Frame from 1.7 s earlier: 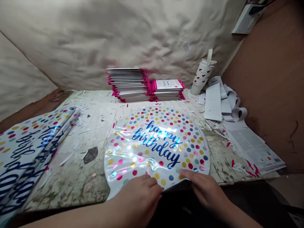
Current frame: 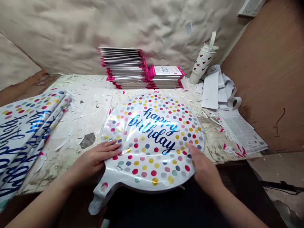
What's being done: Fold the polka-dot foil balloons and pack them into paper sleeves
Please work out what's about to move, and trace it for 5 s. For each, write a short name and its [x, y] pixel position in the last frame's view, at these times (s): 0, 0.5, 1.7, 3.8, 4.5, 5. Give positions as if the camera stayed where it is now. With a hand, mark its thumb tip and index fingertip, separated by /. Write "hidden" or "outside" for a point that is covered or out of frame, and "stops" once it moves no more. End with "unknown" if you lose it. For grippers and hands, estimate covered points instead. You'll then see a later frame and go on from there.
polka-dot foil birthday balloon: [153, 133] [154, 126] [154, 120] [155, 121] [201, 79] [151, 147]
left hand: [109, 157]/[123, 151] [108, 134]/[116, 136] [136, 142]/[135, 128] [140, 169]/[145, 162] [130, 147]/[126, 129] [114, 115]/[119, 122]
right hand: [194, 161]/[187, 144] [199, 130]/[193, 131] [172, 136]/[177, 122] [123, 143]/[111, 135] [207, 86]/[207, 85] [166, 158]/[157, 156]

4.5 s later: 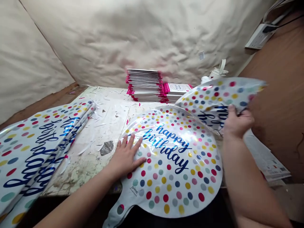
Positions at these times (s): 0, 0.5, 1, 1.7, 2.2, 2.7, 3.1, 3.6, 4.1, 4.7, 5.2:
polka-dot foil birthday balloon: [219, 101] [168, 160] [169, 159] [168, 158] [173, 166] [183, 166] [184, 164] [185, 167] [186, 166] [184, 162] [182, 163]
left hand: [146, 158]/[142, 139] [137, 126]/[138, 132] [163, 125]/[163, 127] [159, 122]/[157, 123] [176, 143]/[175, 141] [174, 137]/[172, 136] [159, 133]/[162, 126] [156, 132]/[150, 130] [172, 149]/[175, 140] [172, 157]/[173, 139] [171, 157]/[173, 139]
right hand: [223, 106]/[222, 105] [183, 174]/[173, 171] [183, 175]/[175, 172] [183, 177]/[177, 174] [193, 175]/[186, 167] [199, 140]/[195, 141] [199, 141]/[197, 142] [196, 142]/[195, 144] [193, 136]/[195, 142] [204, 157]/[201, 145] [203, 158]/[195, 154]

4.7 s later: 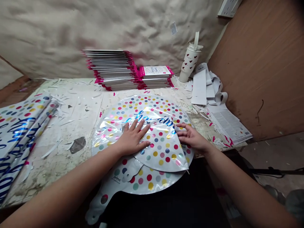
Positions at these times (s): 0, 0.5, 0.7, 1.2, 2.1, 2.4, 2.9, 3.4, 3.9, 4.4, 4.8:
polka-dot foil birthday balloon: [161, 144] [159, 146] [157, 147] [160, 130] [152, 141] [151, 142] [151, 143] [147, 131] [146, 130] [155, 154] [155, 157]
left hand: [150, 142]/[150, 126] [149, 142]/[150, 125] [149, 143]/[150, 125] [149, 142]/[156, 140] [161, 130]/[165, 121] [166, 135]/[170, 123] [159, 135]/[161, 123] [125, 128]/[126, 117] [151, 157]/[150, 137] [147, 156]/[156, 143] [140, 164]/[151, 156]
right hand: [178, 137]/[176, 126] [178, 137]/[170, 136] [176, 144]/[168, 144] [179, 114]/[177, 118] [171, 143]/[164, 142] [182, 152]/[174, 139] [174, 149]/[166, 150] [166, 121]/[171, 129] [164, 140]/[157, 134] [172, 153]/[176, 134] [167, 160]/[158, 158]

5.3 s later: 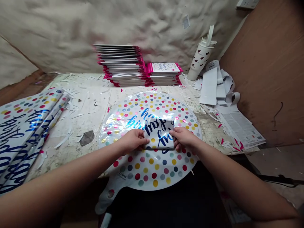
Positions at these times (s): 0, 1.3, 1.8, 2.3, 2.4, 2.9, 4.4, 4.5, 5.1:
polka-dot foil birthday balloon: [159, 134] [158, 129] [154, 142] [190, 117] [192, 116] [183, 124] [195, 100] [183, 103] [167, 106]
pink and white paper sleeve: [240, 125] [248, 126] [184, 128] [164, 123] [166, 128] [157, 160] [176, 112] [182, 115] [168, 117]
left hand: [154, 141]/[147, 141] [151, 130]/[152, 132] [146, 157]/[156, 140] [184, 158]/[180, 142] [175, 165]/[177, 152] [170, 142]/[170, 139] [158, 127]/[154, 103] [161, 128]/[157, 106] [160, 120]/[155, 107]
right hand: [170, 131]/[171, 135] [282, 153]/[271, 145] [174, 161]/[181, 127] [193, 118]/[194, 117] [195, 117]/[195, 116] [186, 124]/[187, 122] [191, 124]/[189, 117] [194, 120]/[189, 111] [187, 118]/[189, 107]

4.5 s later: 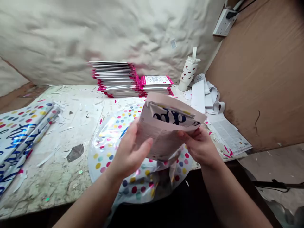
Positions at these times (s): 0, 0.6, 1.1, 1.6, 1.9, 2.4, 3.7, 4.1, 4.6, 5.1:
polka-dot foil birthday balloon: [171, 117] [157, 119] [154, 131] hidden hidden hidden hidden hidden hidden hidden
pink and white paper sleeve: [166, 130] [155, 131] [152, 127] [142, 164] [146, 171] [148, 177] [154, 175] [148, 144] [144, 151] [148, 149]
left hand: [152, 141]/[147, 120] [150, 132]/[145, 120] [150, 141]/[139, 121] [140, 139]/[142, 138] [141, 143]/[144, 144] [143, 145]/[145, 153] [153, 146]/[152, 156] [144, 144]/[144, 134] [130, 167]/[135, 155] [144, 181]/[151, 174]
right hand: [181, 131]/[177, 123] [176, 129]/[177, 119] [163, 138]/[168, 118] [164, 129]/[163, 130] [148, 146]/[144, 146] [152, 146]/[149, 148] [159, 147]/[159, 151] [175, 146]/[178, 124] [167, 158]/[156, 156] [165, 177]/[158, 173]

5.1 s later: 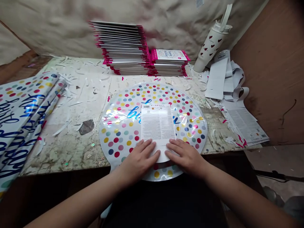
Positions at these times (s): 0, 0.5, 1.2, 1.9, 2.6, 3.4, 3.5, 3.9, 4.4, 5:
pink and white paper sleeve: [158, 130] [158, 127] [166, 124] [184, 116] [122, 7] [117, 20] stops
left hand: [153, 159]/[160, 153] [142, 144]/[147, 141] [151, 134]/[153, 134] [159, 133]/[169, 119] [110, 14]/[117, 11] [144, 170]/[148, 175] [142, 170]/[142, 174] [135, 145]/[141, 146] [114, 158]/[116, 158] [101, 149]/[77, 120]
right hand: [173, 157]/[167, 152] [170, 155]/[163, 145] [169, 154]/[162, 142] [205, 135]/[204, 117] [203, 118]/[198, 114] [190, 159]/[174, 150] [189, 161]/[174, 155] [167, 148]/[164, 149] [144, 154]/[148, 152] [167, 155]/[151, 145]

